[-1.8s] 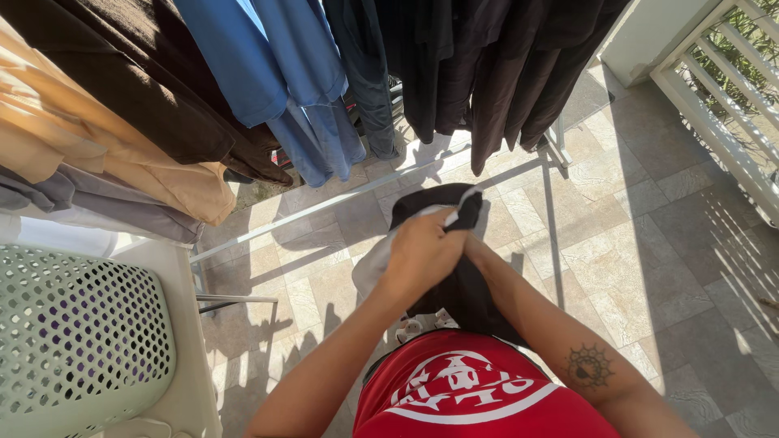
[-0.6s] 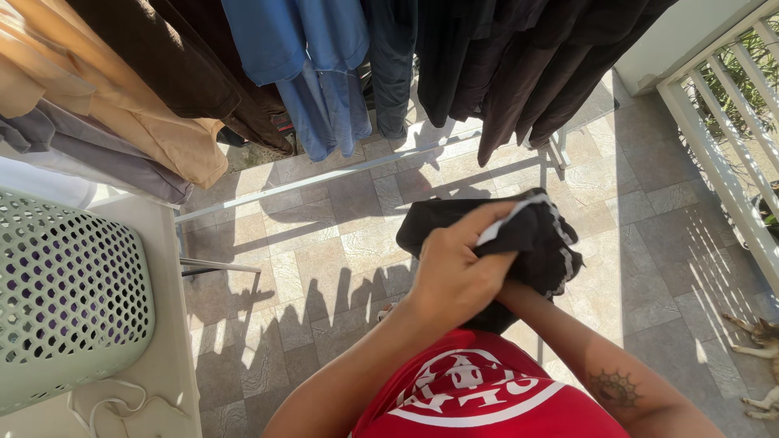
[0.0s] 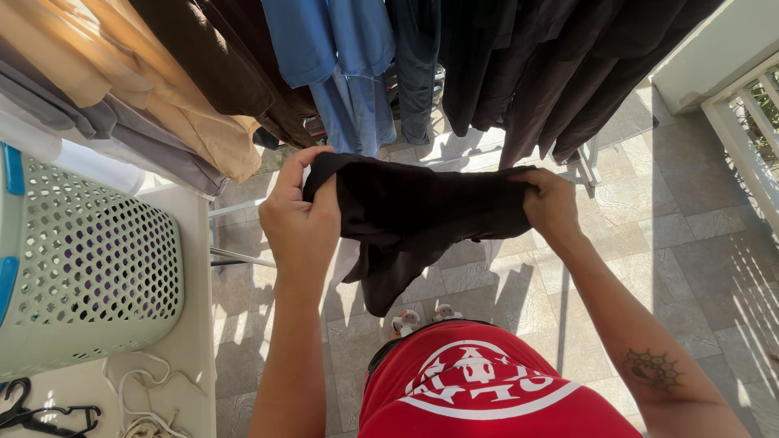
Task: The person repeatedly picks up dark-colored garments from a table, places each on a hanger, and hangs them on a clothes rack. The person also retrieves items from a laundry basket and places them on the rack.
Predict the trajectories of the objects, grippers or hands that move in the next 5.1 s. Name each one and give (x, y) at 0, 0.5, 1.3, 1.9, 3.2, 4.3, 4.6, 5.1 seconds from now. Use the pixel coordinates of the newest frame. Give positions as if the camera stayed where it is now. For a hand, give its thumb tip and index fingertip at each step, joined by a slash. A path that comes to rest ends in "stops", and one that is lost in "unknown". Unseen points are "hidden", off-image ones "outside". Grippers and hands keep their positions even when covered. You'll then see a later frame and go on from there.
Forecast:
black trousers with grey pocket lining: (414, 213) (417, 230) (398, 337) outside outside (424, 309) (418, 299) (421, 291)
black plastic hanger: hidden hidden hidden outside (447, 330) (554, 259) (557, 253) (532, 248)
left hand: (327, 180)/(327, 162) (317, 229)/(312, 235) (334, 390)/(340, 377) outside (296, 437)/(300, 421) (396, 271)/(390, 256) (397, 268)/(391, 251) (401, 263)/(398, 249)
right hand: (528, 184)/(507, 169) (512, 133)/(514, 130) (432, 247)/(427, 240) outside (545, 329)/(538, 325) (640, 295)/(641, 293) (647, 291)/(649, 289) (611, 281)/(611, 274)

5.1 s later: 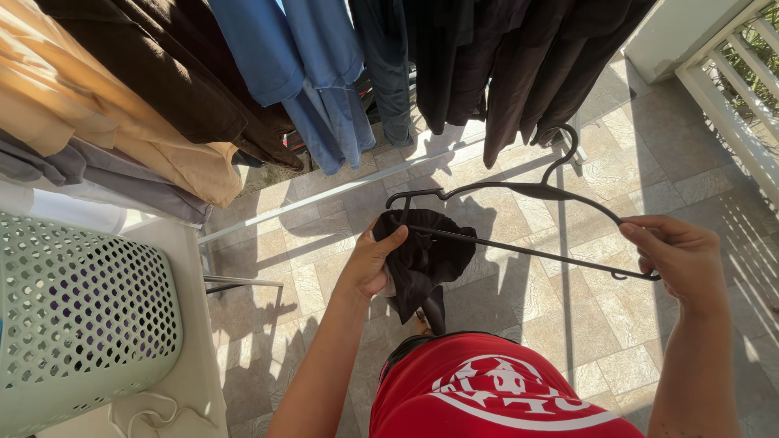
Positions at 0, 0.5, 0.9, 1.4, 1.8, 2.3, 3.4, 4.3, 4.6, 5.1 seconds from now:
black trousers with grey pocket lining: (426, 255) (419, 240) (411, 231) (435, 226) (440, 222) (476, 231) (752, 107) outside outside outside
black plastic hanger: (536, 193) (553, 146) (411, 139) (404, 155) (437, 152) (516, 167) outside outside outside hidden
left hand: (403, 227)/(400, 216) (386, 205)/(387, 197) (305, 203)/(300, 199) (300, 213)/(296, 210) (323, 205)/(312, 207) (385, 180)/(382, 174) (715, 16)/outside outside (689, 57)/(668, 32) (622, 158)/(597, 147)
right hand: (628, 228)/(628, 221) (484, 235)/(502, 198) (530, 204)/(528, 198) (569, 185)/(569, 182) (570, 188)/(571, 186) (582, 211)/(580, 208) outside outside outside outside

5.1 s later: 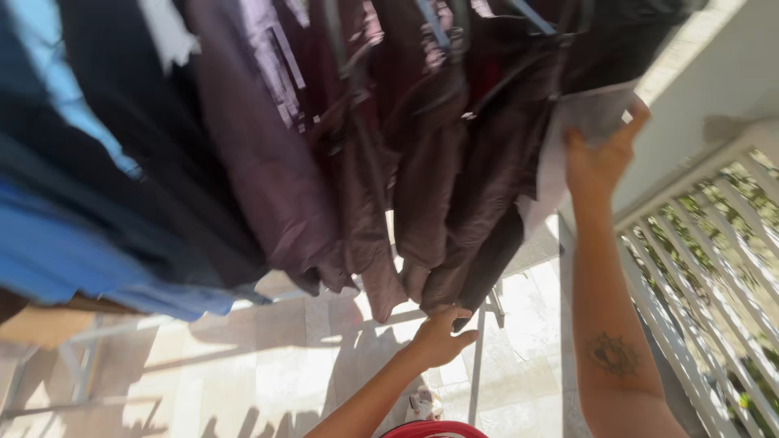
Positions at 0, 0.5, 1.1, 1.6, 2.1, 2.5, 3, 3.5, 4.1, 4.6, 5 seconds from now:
left hand: (476, 335)/(466, 313) (363, 403)/(353, 391) outside outside outside outside outside outside outside outside outside
right hand: (569, 129)/(632, 99) (390, 422)/(392, 409) outside outside outside outside outside outside outside outside outside

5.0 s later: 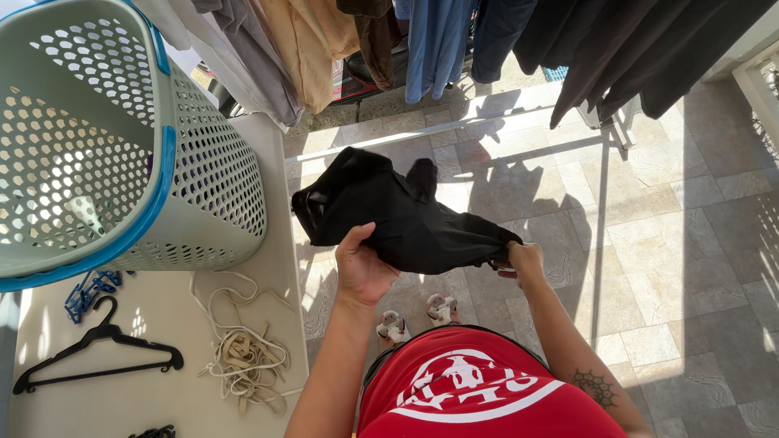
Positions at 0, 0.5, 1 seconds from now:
black garment: (396, 219) (470, 239) (433, 269)
left hand: (372, 222)/(391, 213) (376, 251)/(388, 242) (367, 246)/(365, 242)
right hand: (508, 245)/(499, 249) (499, 225)/(477, 222) (507, 304)/(503, 304)

